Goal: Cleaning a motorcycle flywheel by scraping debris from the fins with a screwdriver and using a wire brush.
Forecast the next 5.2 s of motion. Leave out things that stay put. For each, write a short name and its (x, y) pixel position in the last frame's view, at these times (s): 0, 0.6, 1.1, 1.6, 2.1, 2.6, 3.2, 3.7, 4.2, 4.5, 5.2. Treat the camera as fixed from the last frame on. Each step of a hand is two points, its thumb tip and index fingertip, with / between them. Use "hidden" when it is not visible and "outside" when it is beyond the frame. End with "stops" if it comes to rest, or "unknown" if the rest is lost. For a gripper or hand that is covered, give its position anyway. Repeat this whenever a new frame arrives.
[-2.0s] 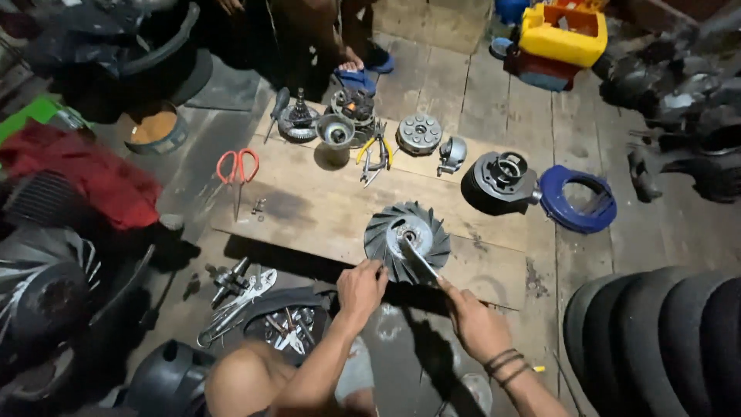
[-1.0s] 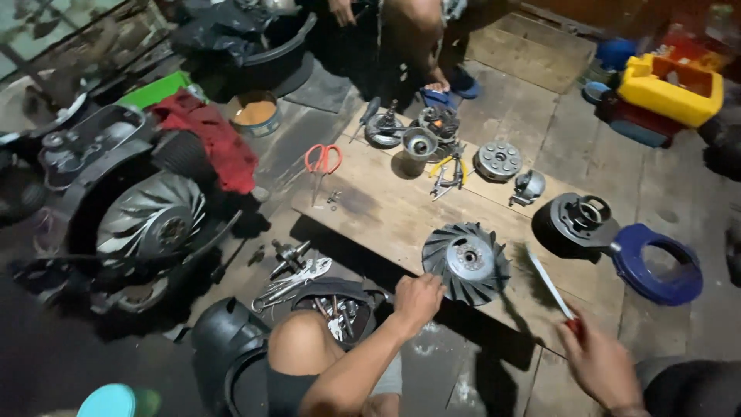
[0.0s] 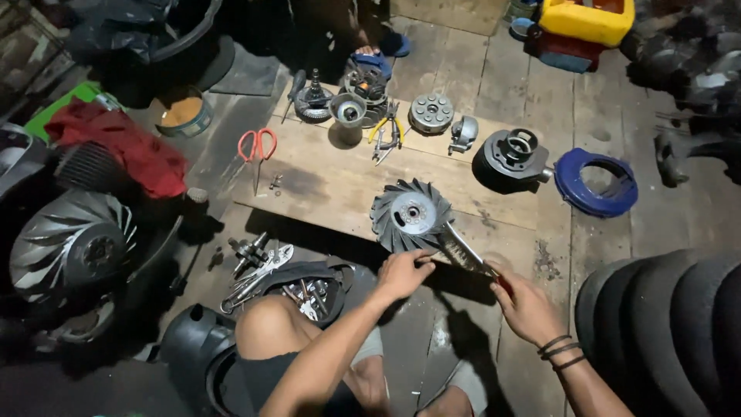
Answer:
wire brush with red handle: (472, 256) (446, 236) (440, 246) (412, 199) (429, 241) (428, 244) (422, 246) (416, 229) (399, 209) (419, 251) (435, 251)
left hand: (431, 264)/(430, 250) (392, 242)/(384, 229) (390, 238)/(380, 213) (388, 234)/(383, 213) (387, 235)/(382, 213) (388, 235)/(382, 214) stops
right hand: (494, 287)/(487, 261) (466, 268)/(462, 246) (457, 288)/(453, 258) (426, 236)/(418, 207) (454, 278)/(435, 244) (457, 284)/(437, 248) (453, 285)/(429, 251) (439, 267)/(423, 236) (411, 241)/(406, 216) (451, 292)/(430, 256) (467, 290)/(440, 254)

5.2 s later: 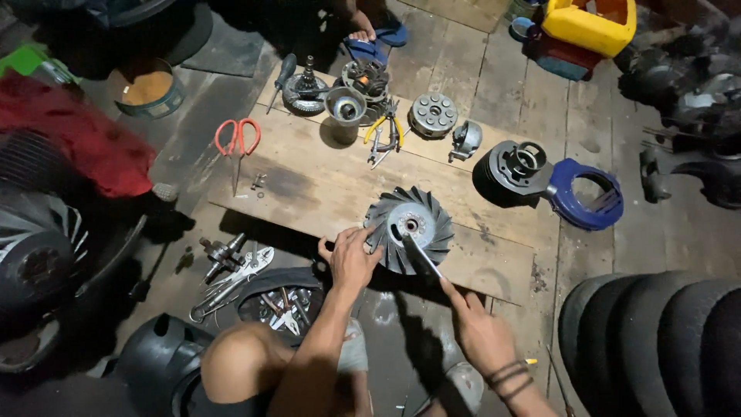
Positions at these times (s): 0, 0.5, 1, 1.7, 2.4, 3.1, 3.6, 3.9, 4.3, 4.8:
wire brush with red handle: (433, 268) (425, 252) (402, 218) (422, 213) (429, 196) (435, 199) (447, 256) (437, 205) (450, 257) (465, 265)
left hand: (383, 247)/(375, 228) (383, 247)/(374, 228) (384, 248)/(376, 227) (380, 245)/(373, 225) (424, 266)/(386, 216) (423, 267)/(388, 215) (422, 267)/(388, 215) (424, 265)/(387, 215) (420, 262)/(388, 210) (414, 263)/(383, 212)
right hand: (465, 312)/(439, 272) (456, 296)/(434, 260) (425, 260)/(407, 225) (436, 256)/(429, 225) (439, 230)/(436, 203) (445, 238)/(441, 209) (461, 301)/(454, 265) (444, 247)/(444, 215) (462, 292)/(459, 263) (471, 302)/(474, 275)

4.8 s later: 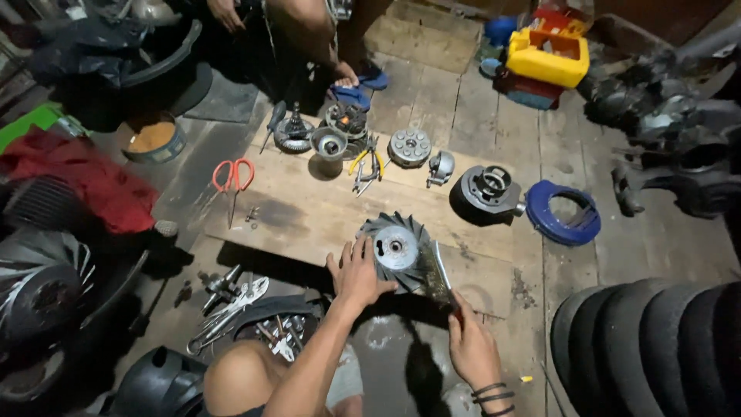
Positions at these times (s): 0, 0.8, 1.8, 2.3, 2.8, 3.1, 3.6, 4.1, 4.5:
wire brush with red handle: (446, 281) (425, 249) (421, 276) (426, 248) (425, 248) (417, 223) (437, 289) (415, 225) (425, 271)
right hand: (453, 317)/(455, 291) (433, 285)/(431, 258) (431, 322)/(430, 287) (428, 283)/(430, 255) (431, 282)/(430, 257) (427, 260)/(425, 231) (449, 327)/(447, 301) (424, 262)/(422, 235) (437, 311)/(432, 277)

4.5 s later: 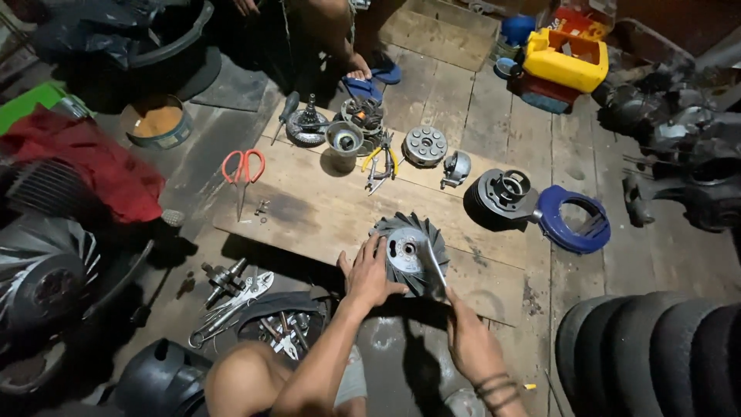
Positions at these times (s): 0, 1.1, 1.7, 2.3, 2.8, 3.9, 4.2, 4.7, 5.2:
wire brush with red handle: (439, 276) (422, 234) (425, 240) (426, 249) (426, 270) (423, 260) (412, 249) (429, 274) (427, 264)
right hand: (450, 317)/(445, 282) (430, 268)/(428, 241) (436, 277)/(430, 248) (441, 283)/(430, 257) (440, 306)/(433, 274) (432, 303)/(428, 268) (424, 289)/(419, 259) (440, 306)/(435, 280) (440, 298)/(434, 270)

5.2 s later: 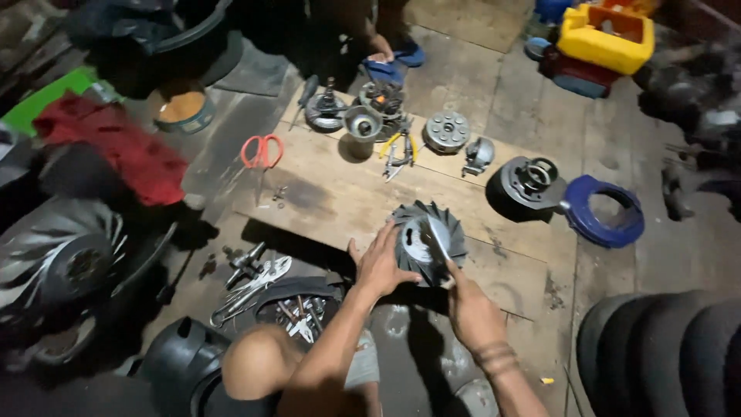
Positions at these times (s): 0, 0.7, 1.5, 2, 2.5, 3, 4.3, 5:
wire brush with red handle: (443, 255) (449, 252) (447, 231) (458, 266) (438, 221) (442, 242) (446, 261) (445, 271)
right hand: (456, 290)/(451, 261) (461, 288)/(455, 262) (455, 267)/(451, 240) (461, 301)/(464, 275) (444, 259)/(442, 233) (448, 283)/(444, 250) (463, 303)/(452, 267) (466, 318)/(455, 276)

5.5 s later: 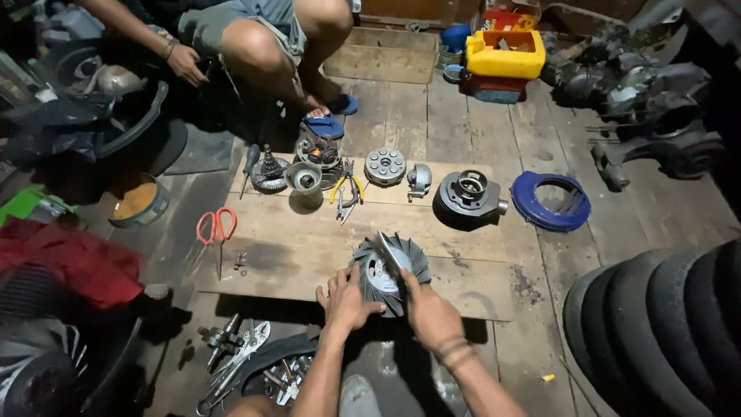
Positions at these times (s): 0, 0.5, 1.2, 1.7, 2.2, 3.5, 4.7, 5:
wire brush with red handle: (397, 264) (392, 253) (394, 246) (458, 252) (448, 256) stops
thin metal screwdriver: (348, 212) (348, 212) (348, 212) (348, 212) (348, 212) (438, 242) (411, 252) (406, 253)
left hand: (386, 305)/(356, 262) (387, 307)/(357, 263) (386, 306)/(356, 263) (350, 242)/(345, 234) (339, 228)/(340, 228) (364, 287)/(351, 283) (369, 293)/(351, 272) (368, 295)/(351, 272)
right hand: (414, 297)/(404, 271) (409, 287)/(400, 260) (409, 279)/(399, 253) (466, 284)/(474, 267) (457, 286)/(465, 266) (402, 257)/(406, 256) (389, 263)/(387, 263) (389, 266)/(387, 264)

